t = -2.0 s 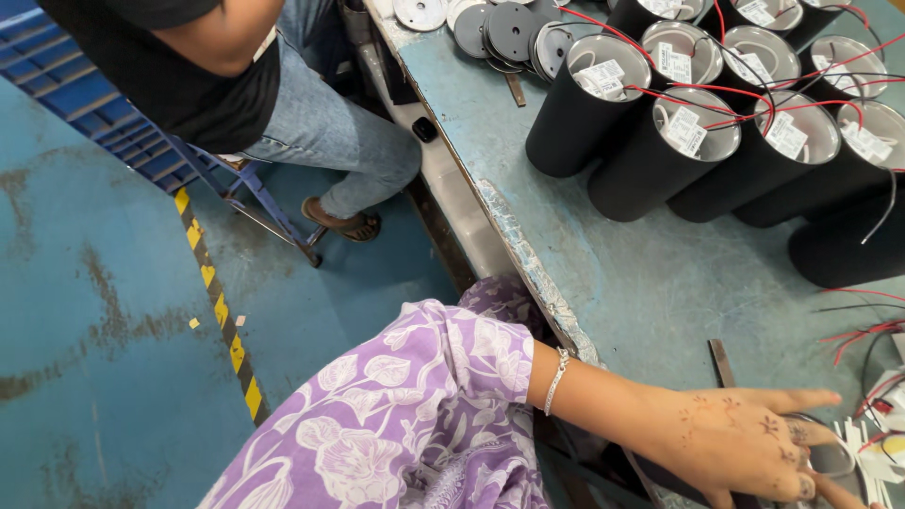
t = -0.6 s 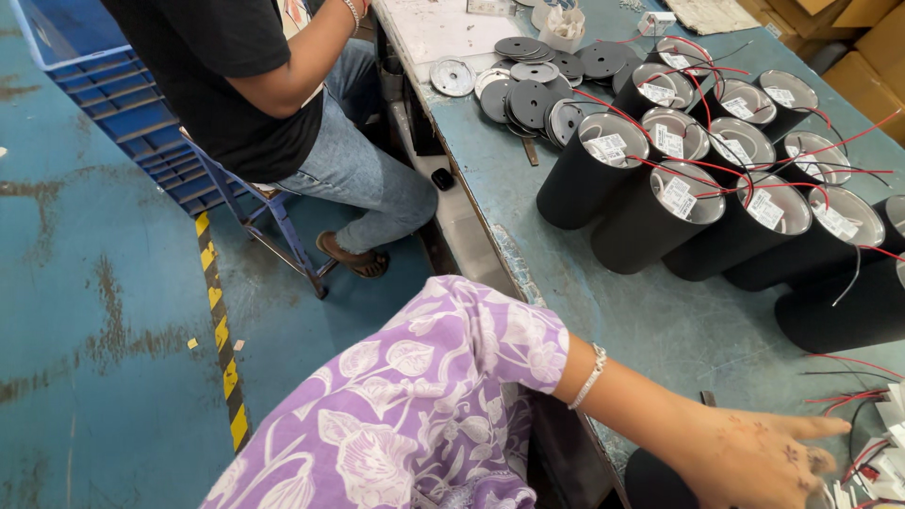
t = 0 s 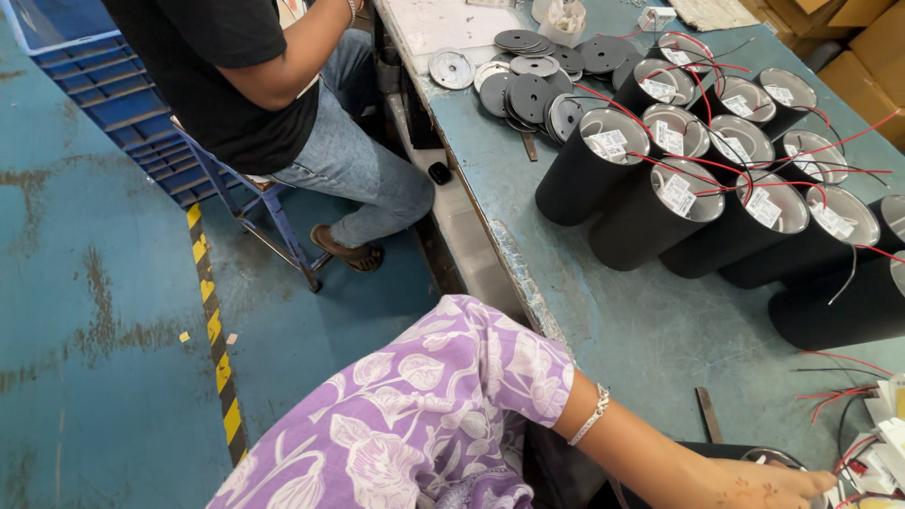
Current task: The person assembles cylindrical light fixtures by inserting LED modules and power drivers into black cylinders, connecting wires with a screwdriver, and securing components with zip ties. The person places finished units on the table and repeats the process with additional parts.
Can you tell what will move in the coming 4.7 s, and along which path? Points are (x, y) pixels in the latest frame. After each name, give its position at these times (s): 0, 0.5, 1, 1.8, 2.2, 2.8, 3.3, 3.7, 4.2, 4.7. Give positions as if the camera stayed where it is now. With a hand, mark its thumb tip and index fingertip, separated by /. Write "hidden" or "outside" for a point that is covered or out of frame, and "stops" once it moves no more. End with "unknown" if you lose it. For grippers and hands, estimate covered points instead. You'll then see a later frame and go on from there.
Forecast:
black cylindrical housing: (700, 493) (729, 499) (761, 491) (762, 489) (758, 500) (741, 489) (769, 504) (759, 506) stops
white power driver with wires: hidden hidden (781, 480) (797, 488) (792, 501) (782, 494) (809, 508) outside outside (792, 502)
metal file with pale handle: (708, 416) (708, 416) (708, 416) (833, 479) outside outside outside outside stops
right hand: (476, 377)/(459, 348) (464, 389)/(454, 360) outside outside outside outside outside outside outside/(801, 495) outside/(780, 492)

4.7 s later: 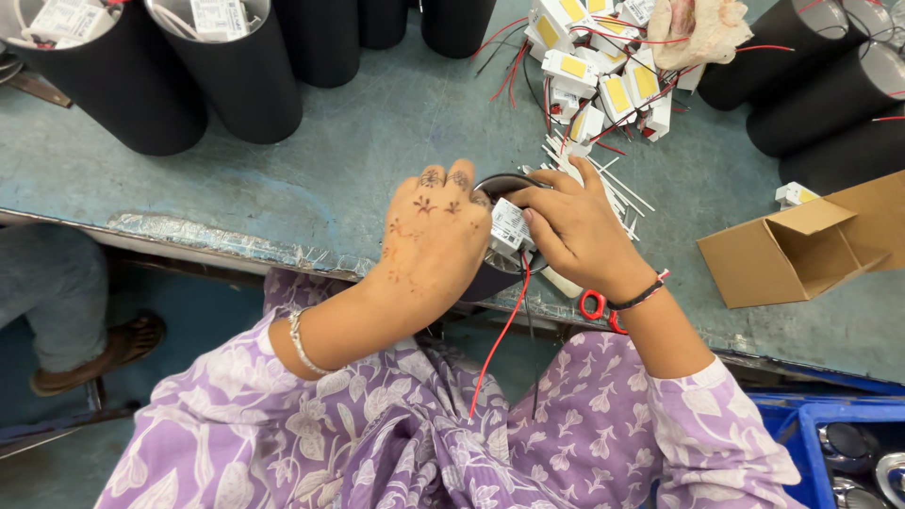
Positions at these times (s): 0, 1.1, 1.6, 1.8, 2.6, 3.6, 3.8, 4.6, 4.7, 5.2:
black cylindrical housing: (502, 240) (495, 237) (486, 218) (483, 232) (460, 194) (335, 82) stops
white power driver with wires: (509, 226) (498, 226) (493, 218) (488, 227) (458, 188) (332, 39) stops
black cylindrical housing: (455, 27) (455, 27) (455, 27) (455, 27) (455, 27) (455, 27) (455, 27) outside (445, 21) (419, 159)
left hand: (475, 225)/(472, 215) (472, 276)/(484, 242) (506, 303)/(514, 295) (463, 346)/(459, 335) (470, 246)/(390, 157) (441, 154)/(432, 128) (429, 144)/(412, 111) (443, 121)/(411, 84) (457, 123)/(417, 85) (467, 231)/(476, 209)
right hand: (528, 215)/(512, 202) (551, 196)/(550, 193) (523, 223)/(508, 195) (518, 228)/(503, 206) (509, 222)/(510, 185) (553, 265)/(551, 237) (546, 233)/(559, 202) (455, 46)/(470, 31) (469, 98)/(472, 85) (471, 243)/(464, 230)

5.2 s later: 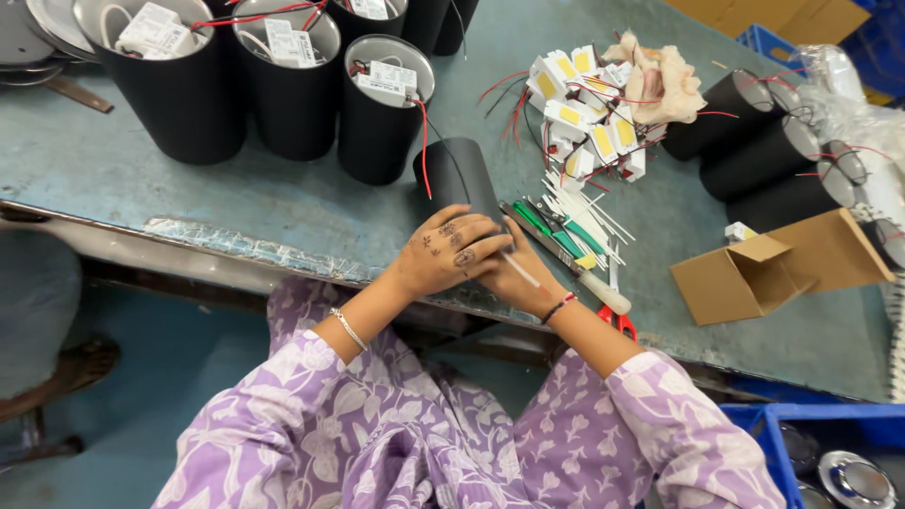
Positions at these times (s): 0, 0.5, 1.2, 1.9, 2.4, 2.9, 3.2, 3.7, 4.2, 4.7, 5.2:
white power driver with wires: (578, 164) (578, 164) (578, 164) (578, 164) (578, 164) (578, 164) (583, 171) (535, 269) (522, 291) stops
left hand: (496, 259)/(509, 240) (491, 280)/(496, 245) (473, 309)/(474, 296) (486, 309)/(487, 290) (482, 301)/(481, 291) (486, 306)/(485, 293) (488, 308)/(486, 295) (485, 308)/(484, 296) (486, 302)/(479, 296) stops
right hand: (486, 272)/(480, 261) (514, 295)/(521, 284) (522, 304)/(532, 306) (501, 305)/(513, 304) (508, 304)/(510, 301) (574, 184)/(587, 191) (581, 175)/(597, 191) (552, 287)/(570, 286) (563, 281)/(569, 280) (521, 319)/(519, 278) (536, 234)/(533, 221)

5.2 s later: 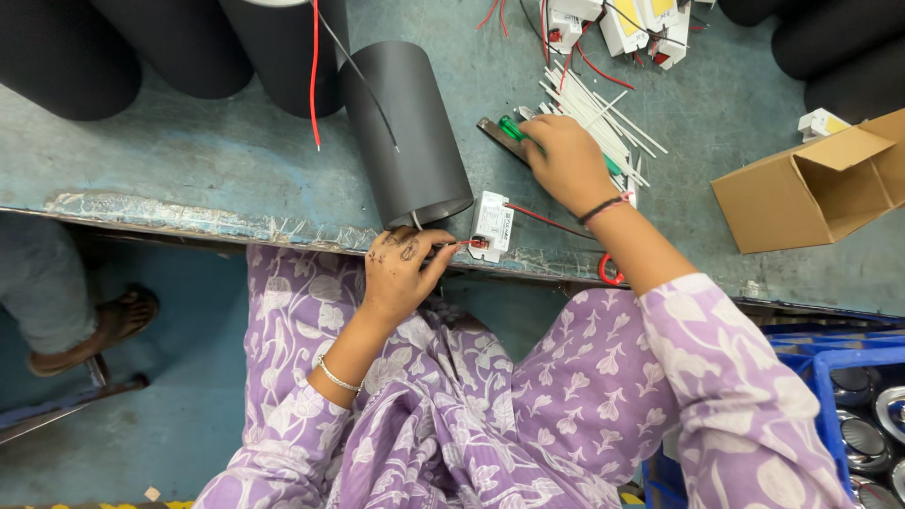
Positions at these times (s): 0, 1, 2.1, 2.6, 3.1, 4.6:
green-handled screwdriver: (518, 134) (542, 202) (509, 241) (508, 241) (512, 237) (514, 229)
left hand: (455, 246)/(445, 241) (458, 248)/(448, 243) (465, 246)/(455, 239) (464, 245)/(453, 238) (449, 257)/(455, 245) (442, 260)/(462, 238)
right hand: (526, 145)/(522, 128) (556, 158)/(546, 209) (518, 221)/(528, 252) (508, 219)/(522, 248) (504, 209)/(517, 240) (499, 267)/(496, 223)

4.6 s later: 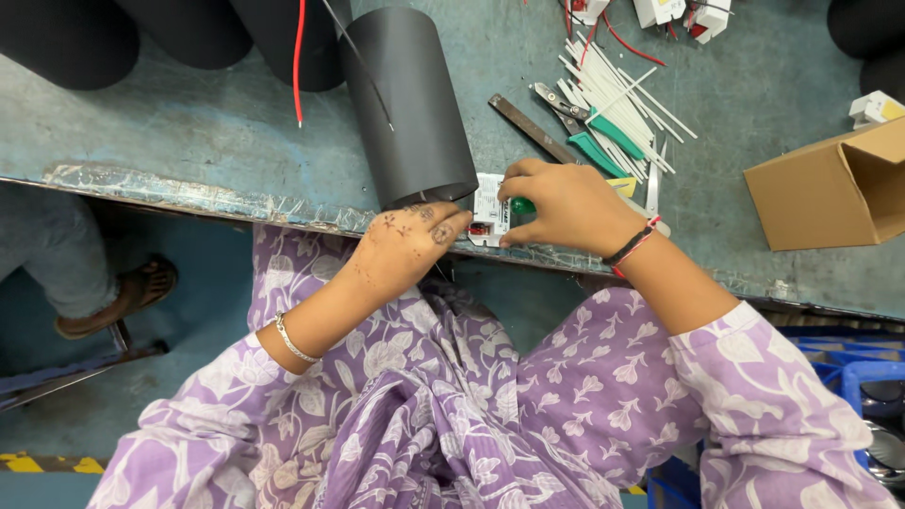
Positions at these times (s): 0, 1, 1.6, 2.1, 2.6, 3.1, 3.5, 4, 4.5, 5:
white power driver with wires: (489, 209) (485, 206) (491, 207) (491, 207) (491, 207) (491, 207) (491, 207) (491, 207) (491, 207) (462, 263)
green-handled screwdriver: (522, 206) (517, 207) (527, 189) (526, 189) (517, 221) (563, 167) (607, 99) (619, 108) (629, 115) (629, 115)
left hand: (445, 237)/(466, 215) (441, 234)/(464, 214) (443, 233)/(468, 219) (445, 234)/(469, 217) (451, 234)/(459, 221) (449, 236)/(465, 222) (451, 228)/(468, 211) (449, 433)/(511, 372) (390, 280)/(377, 241) (474, 302)/(439, 253)
right hand: (505, 246)/(504, 200) (499, 245)/(503, 204) (540, 142)/(535, 202) (538, 136)/(539, 197) (524, 174)/(530, 222) (592, 99)/(562, 174) (575, 90)/(600, 99) (603, 111)/(617, 88) (521, 220)/(512, 161) (467, 248)/(455, 234)

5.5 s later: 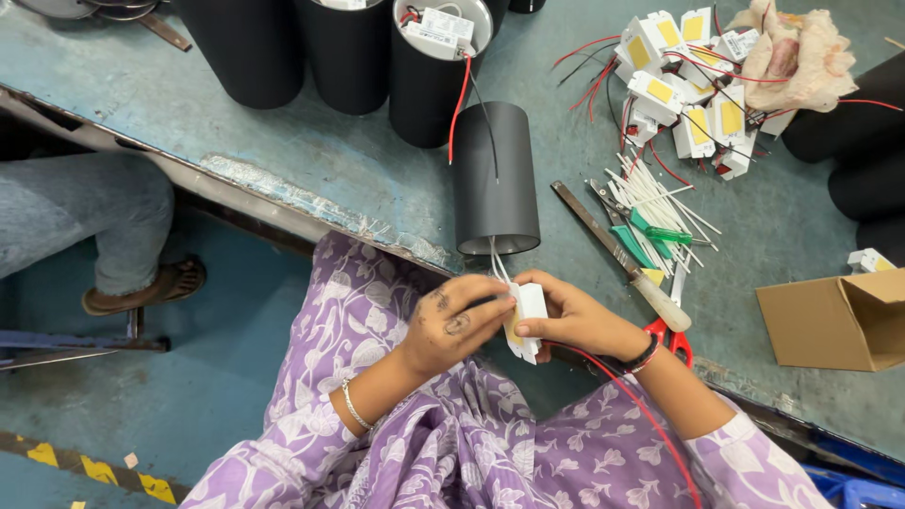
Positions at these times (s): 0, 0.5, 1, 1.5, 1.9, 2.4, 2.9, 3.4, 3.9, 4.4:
white power driver with wires: (526, 321) (527, 321) (529, 310) (526, 315) (530, 313) (526, 318) (534, 324) (551, 320) (585, 282) (584, 280)
yellow adhesive backing paper: (513, 324) (515, 320) (516, 301) (512, 307) (517, 304) (513, 307) (527, 324) (476, 256) (523, 308) (878, 270)
left hand: (507, 319)/(510, 300) (515, 350)/(511, 323) (509, 337)/(506, 331) (506, 330)/(504, 318) (514, 341)/(514, 326) (508, 341)/(507, 330) (458, 285)/(455, 277) (463, 278)/(459, 271) (511, 316)/(513, 302) (489, 289)/(489, 276)
right hand: (521, 328)/(507, 288) (523, 326)/(510, 291) (520, 314)/(519, 291) (514, 324)/(513, 297) (516, 322)/(515, 297) (514, 325)/(510, 298) (537, 335)/(522, 302) (561, 327)/(540, 293) (596, 299)/(595, 271) (895, 291)/(902, 267)

